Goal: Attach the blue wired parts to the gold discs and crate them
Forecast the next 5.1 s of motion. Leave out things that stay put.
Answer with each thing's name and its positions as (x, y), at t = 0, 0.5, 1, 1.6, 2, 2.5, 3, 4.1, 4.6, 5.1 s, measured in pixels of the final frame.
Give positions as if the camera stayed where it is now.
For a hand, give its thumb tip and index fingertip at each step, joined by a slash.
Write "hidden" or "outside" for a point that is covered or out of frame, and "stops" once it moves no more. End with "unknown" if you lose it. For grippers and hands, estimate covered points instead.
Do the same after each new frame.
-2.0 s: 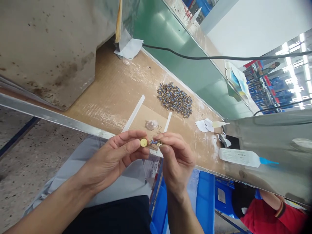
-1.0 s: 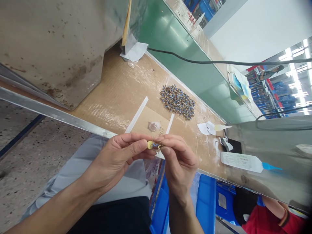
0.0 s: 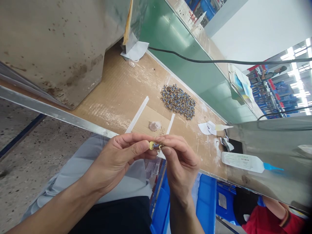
gold disc: (152, 146) (152, 145) (153, 145) (151, 142) (151, 141) (152, 142) (155, 141) (157, 145) (155, 145) (159, 148)
small blue and gold part: (157, 146) (157, 146) (157, 145) (155, 146) (152, 147) (152, 146) (156, 147) (158, 152) (157, 151) (163, 149)
left hand: (155, 142)/(155, 140) (155, 142)/(156, 141) (155, 141)/(155, 141) (158, 145)/(160, 137) (154, 144)/(155, 139) (153, 142)/(154, 132) (156, 143)/(158, 135) (155, 145)/(160, 134) (149, 146)/(160, 133) (163, 151)/(160, 136)
right hand: (162, 147)/(162, 145) (162, 146)/(162, 145) (162, 146)/(162, 145) (160, 150)/(160, 147) (158, 152)/(157, 149) (156, 152)/(158, 149) (160, 152)/(163, 151) (158, 146)/(158, 144) (158, 146)/(157, 144) (158, 153)/(159, 148)

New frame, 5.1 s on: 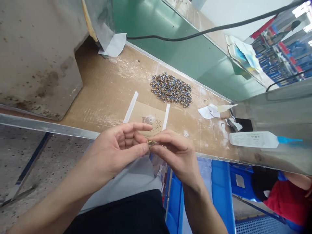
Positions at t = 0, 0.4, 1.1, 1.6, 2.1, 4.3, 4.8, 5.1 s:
gold disc: (150, 143) (168, 152) (193, 159) (213, 167) hidden hidden hidden hidden
small blue and gold part: (154, 143) (169, 145) (191, 161) hidden hidden hidden hidden hidden
left hand: (154, 145)/(152, 129) (172, 151)/(169, 140) (188, 159)/(183, 147) (192, 180)/(181, 164) (175, 183)/(167, 171) unknown
right hand: (148, 148)/(148, 143) (169, 156)/(169, 150) (198, 167)/(202, 160) (214, 165)/(210, 164) (200, 151)/(201, 152) unknown

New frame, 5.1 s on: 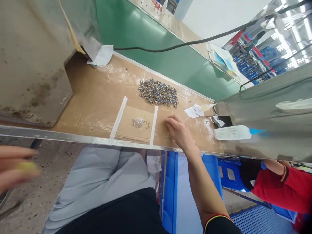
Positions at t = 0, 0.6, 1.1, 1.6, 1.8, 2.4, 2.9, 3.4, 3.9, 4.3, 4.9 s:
gold disc: hidden hidden (144, 160) (138, 146) (138, 146) (137, 151) (124, 133) stops
small blue and gold part: hidden (148, 146) (148, 153) (145, 147) (144, 145) (147, 144) (144, 121) (141, 121) (141, 121) (145, 120) (146, 120)
right hand: (168, 123)/(163, 125) (157, 148)/(144, 150) (146, 156)/(147, 150) (145, 148)/(145, 145) (144, 147)/(144, 144) (148, 145)/(147, 143) (149, 120)/(143, 118) (146, 120)/(140, 119) (146, 120)/(141, 118) (150, 119)/(146, 118) (150, 120)/(147, 118)

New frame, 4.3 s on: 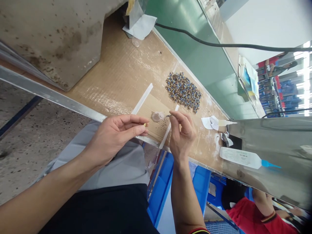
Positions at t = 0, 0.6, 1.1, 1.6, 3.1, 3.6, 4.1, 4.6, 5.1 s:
gold disc: (145, 124) (145, 124) (151, 133) (157, 141) (160, 143) (162, 144) (162, 140) stops
small blue and gold part: (168, 116) (168, 116) (175, 132) (163, 142) (165, 144) (166, 145) (166, 142) stops
left hand: (150, 126)/(149, 122) (150, 126)/(148, 122) (153, 135)/(152, 130) (161, 140)/(159, 137) (165, 143)/(162, 139) (168, 143)/(163, 140) (166, 140)/(163, 138) (169, 144)/(167, 138) (165, 140)/(168, 137)
right hand: (173, 116)/(169, 114) (173, 117)/(170, 114) (179, 132)/(175, 128) (167, 140)/(163, 137) (169, 143)/(166, 140) (171, 144)/(168, 140) (172, 145)/(171, 139) (168, 147)/(173, 141) (165, 144)/(170, 141)

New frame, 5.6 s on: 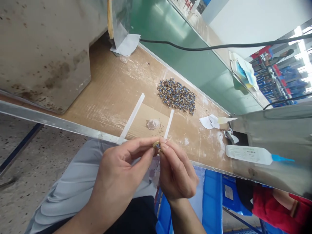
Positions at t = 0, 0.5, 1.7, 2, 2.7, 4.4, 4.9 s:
gold disc: (156, 144) (158, 146) (167, 153) (168, 154) (167, 159) (205, 175) hidden
small blue and gold part: (158, 148) (158, 150) (163, 147) (165, 148) (167, 169) (201, 180) hidden
left hand: (161, 149)/(160, 141) (157, 148)/(162, 143) (174, 155)/(162, 144) (175, 158)/(162, 145) (165, 159)/(160, 157) unknown
right hand: (162, 151)/(163, 147) (162, 152)/(162, 149) (175, 150)/(168, 147) (176, 153)/(169, 148) (167, 162)/(168, 160) (206, 172)/(202, 174) (198, 161)/(197, 163)

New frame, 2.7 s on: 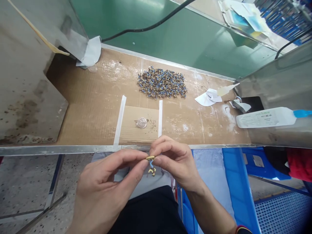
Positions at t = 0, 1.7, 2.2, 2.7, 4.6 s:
gold disc: (150, 157) (219, 153) hidden hidden hidden
small blue and gold part: (152, 168) (216, 159) hidden hidden hidden
right hand: (149, 161)/(151, 159) (219, 150)/(216, 153) (210, 141)/(210, 143) (207, 141)/(208, 141) (179, 107)/(182, 116)

